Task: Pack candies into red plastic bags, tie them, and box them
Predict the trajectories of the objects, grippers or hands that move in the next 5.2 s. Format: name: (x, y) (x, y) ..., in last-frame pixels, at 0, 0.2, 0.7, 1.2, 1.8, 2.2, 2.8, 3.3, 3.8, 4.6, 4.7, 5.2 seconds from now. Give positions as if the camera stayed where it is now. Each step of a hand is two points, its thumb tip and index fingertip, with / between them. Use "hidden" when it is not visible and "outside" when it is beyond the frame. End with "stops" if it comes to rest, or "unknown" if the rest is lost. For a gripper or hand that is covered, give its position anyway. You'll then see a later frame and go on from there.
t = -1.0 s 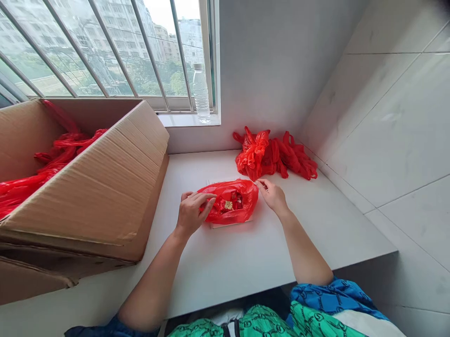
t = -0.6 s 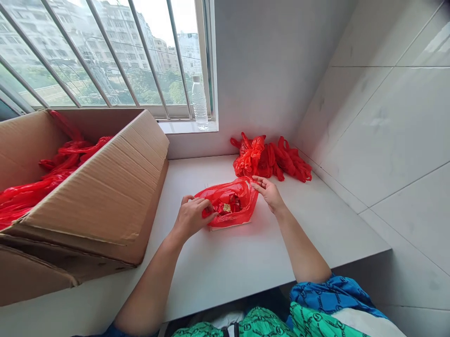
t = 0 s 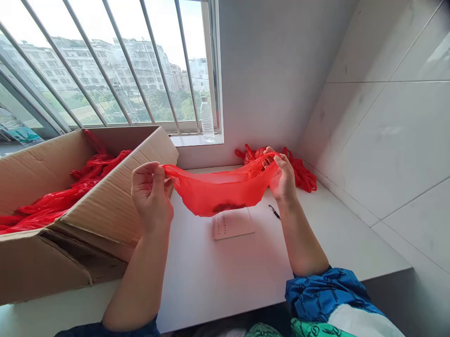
red plastic bag with candies: (221, 191) (223, 202) (236, 210) (230, 218) (221, 217) (218, 211) (226, 211) (228, 216) stops
left hand: (164, 168)/(160, 166) (175, 164)/(170, 161) (236, 190)/(223, 164) (220, 192)/(224, 197) (222, 191)/(224, 189) (203, 180)/(201, 177) (196, 193)/(193, 190) (224, 207)/(226, 201) (224, 211)/(224, 206) stops
right hand: (277, 156)/(273, 159) (275, 158)/(271, 154) (235, 177)/(226, 173) (239, 181)/(235, 179) (235, 190)/(228, 193) (247, 198)/(249, 198) (265, 209)/(261, 214) (222, 218)/(225, 194) (224, 221)/(227, 199) stops

